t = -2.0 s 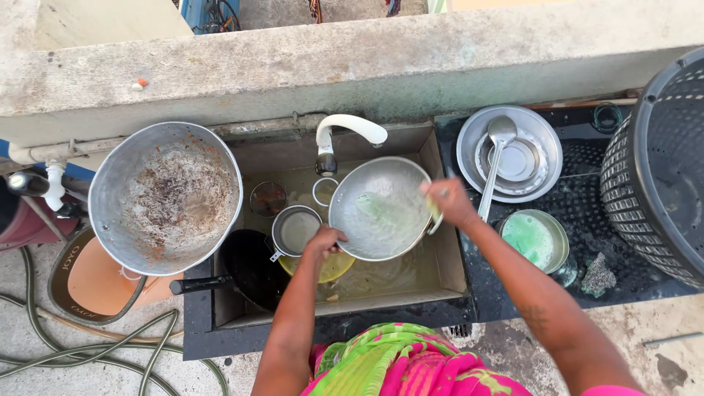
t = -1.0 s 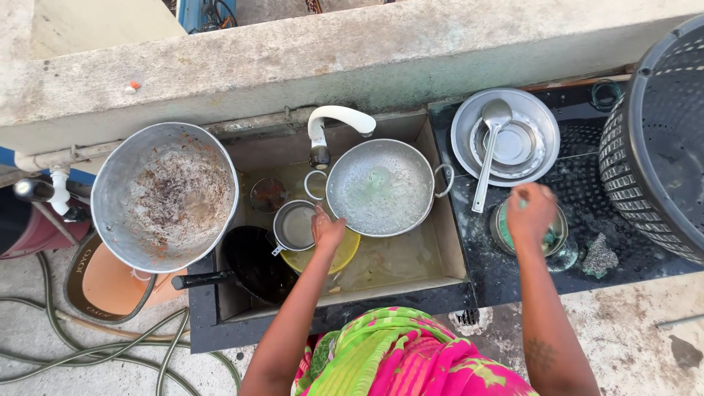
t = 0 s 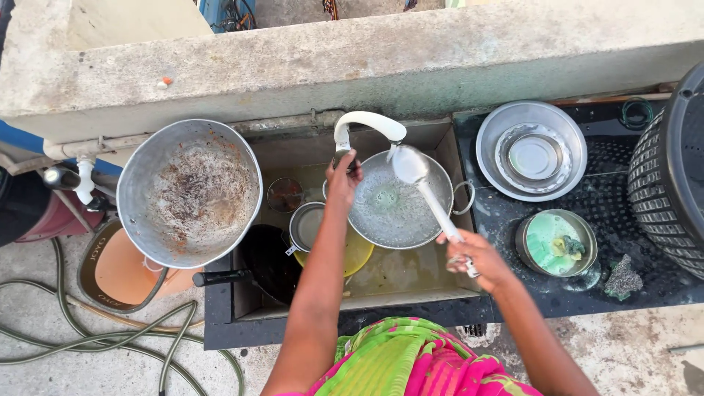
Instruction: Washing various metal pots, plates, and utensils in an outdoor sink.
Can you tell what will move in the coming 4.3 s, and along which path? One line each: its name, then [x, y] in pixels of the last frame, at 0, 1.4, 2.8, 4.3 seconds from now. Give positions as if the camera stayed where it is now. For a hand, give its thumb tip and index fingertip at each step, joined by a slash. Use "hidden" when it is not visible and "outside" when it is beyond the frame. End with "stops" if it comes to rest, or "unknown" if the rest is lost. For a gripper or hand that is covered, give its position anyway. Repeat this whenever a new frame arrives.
long steel serving spoon: [430, 200] [380, 169] [383, 205] [372, 213]
left hand: [357, 156]/[354, 159] [383, 170]/[384, 183] [385, 176]/[390, 171] [375, 165]/[388, 172]
right hand: [453, 242]/[442, 241] [379, 151]/[383, 139] [379, 162]/[385, 161] [385, 173]/[387, 164]

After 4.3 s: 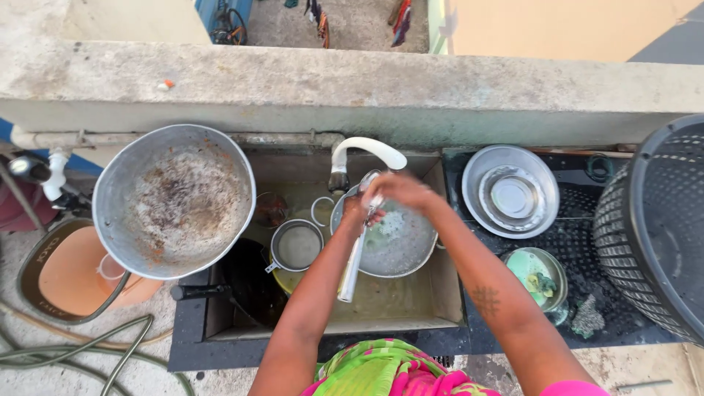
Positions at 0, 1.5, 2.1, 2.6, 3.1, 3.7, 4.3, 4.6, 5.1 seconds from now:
long steel serving spoon: [360, 236] [584, 114] outside [677, 247] stops
small steel bowl: [512, 196] [512, 196] [512, 196] [508, 194] [398, 198] [380, 195] [389, 185] [393, 196] [398, 193]
left hand: [367, 190]/[378, 197] [411, 184]/[415, 181] [383, 193]/[389, 192] [372, 197]/[379, 195] [374, 181]/[381, 181] [360, 177]/[368, 177] [366, 164]/[375, 164] [378, 173]/[390, 175] [379, 182]/[385, 170]
right hand: [379, 198]/[381, 190] [529, 162]/[516, 165] [635, 210]/[629, 212] [492, 205]/[492, 205] [421, 183]/[418, 185] [375, 180]/[386, 148] [397, 164]/[399, 146] [389, 208]/[377, 193] [386, 212]/[377, 199]

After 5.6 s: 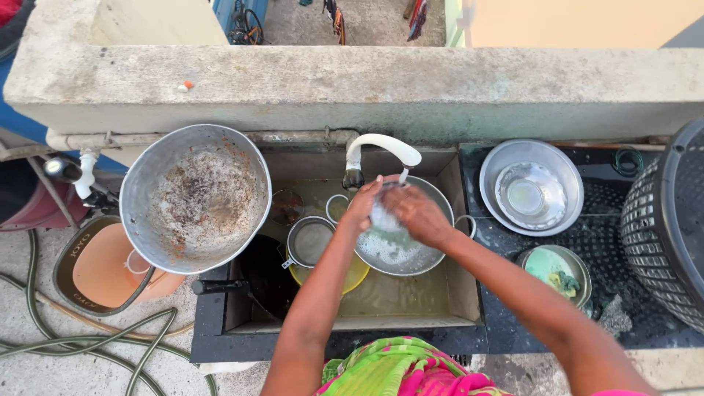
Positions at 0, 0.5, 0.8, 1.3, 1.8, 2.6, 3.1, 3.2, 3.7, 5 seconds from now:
small steel bowl: [392, 206] [405, 195] [409, 194] [400, 208] [402, 193] [390, 184] [462, 173] [543, 170] [671, 260] hidden
wide-rimmed steel dish: [530, 196] [530, 196] [530, 196] [530, 196] [530, 196] [530, 196] [530, 196] [530, 196] [526, 193] [392, 201]
left hand: [385, 177]/[403, 181] [381, 177]/[395, 173] [384, 177]/[396, 172] [386, 182]/[398, 178] [384, 173]/[397, 168] [366, 182]/[377, 185] [422, 188]/[429, 173] [462, 193]/[471, 181] [496, 184]/[492, 173] [389, 212]/[393, 204]
right hand: [405, 222]/[378, 203] [416, 229]/[393, 210] [413, 223]/[393, 199] [403, 221]/[391, 210] [414, 220]/[388, 199] [411, 183]/[406, 177] [476, 195]/[483, 186] [568, 184]/[572, 176] [694, 265]/[703, 259] [400, 154]/[399, 158]

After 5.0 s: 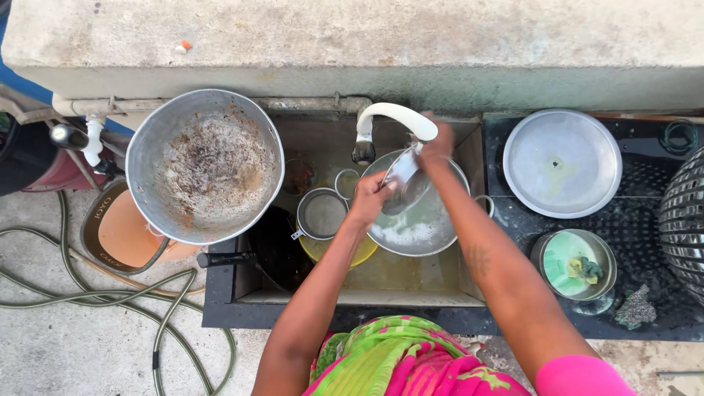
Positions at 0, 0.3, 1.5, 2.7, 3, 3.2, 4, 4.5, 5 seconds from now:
wide-rimmed steel dish: [403, 176] [402, 177] [414, 173] [411, 179] [406, 167] [420, 170] [415, 172] [429, 162] [440, 169]
left hand: [399, 187]/[404, 179] [398, 188]/[396, 182] [378, 158]/[395, 153] [370, 150]/[391, 152] [361, 143]/[383, 147] [375, 142]/[395, 144] [375, 145]/[393, 149] [381, 149]/[393, 148] [400, 152]/[406, 148]
right hand: [413, 124]/[412, 128] [403, 130]/[411, 135] [436, 194]/[418, 184] [407, 192]/[411, 154] [405, 215]/[396, 176] [407, 190]/[409, 149] [450, 201]/[440, 163] [458, 161]/[453, 163] [483, 167]/[477, 164]

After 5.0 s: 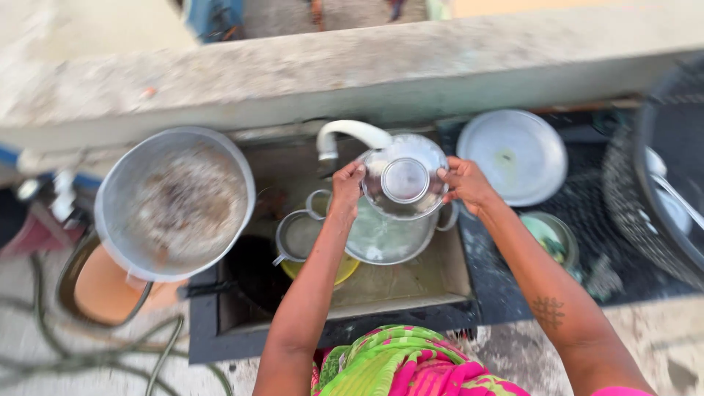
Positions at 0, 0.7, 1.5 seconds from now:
wide-rimmed steel dish: [404, 177] [672, 216] [700, 213]
flat round aluminium lid: [512, 157] [514, 159] [410, 184]
left hand: [366, 167]/[371, 163] [464, 160]/[446, 141] [362, 195]/[362, 189]
right hand: [441, 169]/[436, 168] outside [523, 201]/[505, 190]

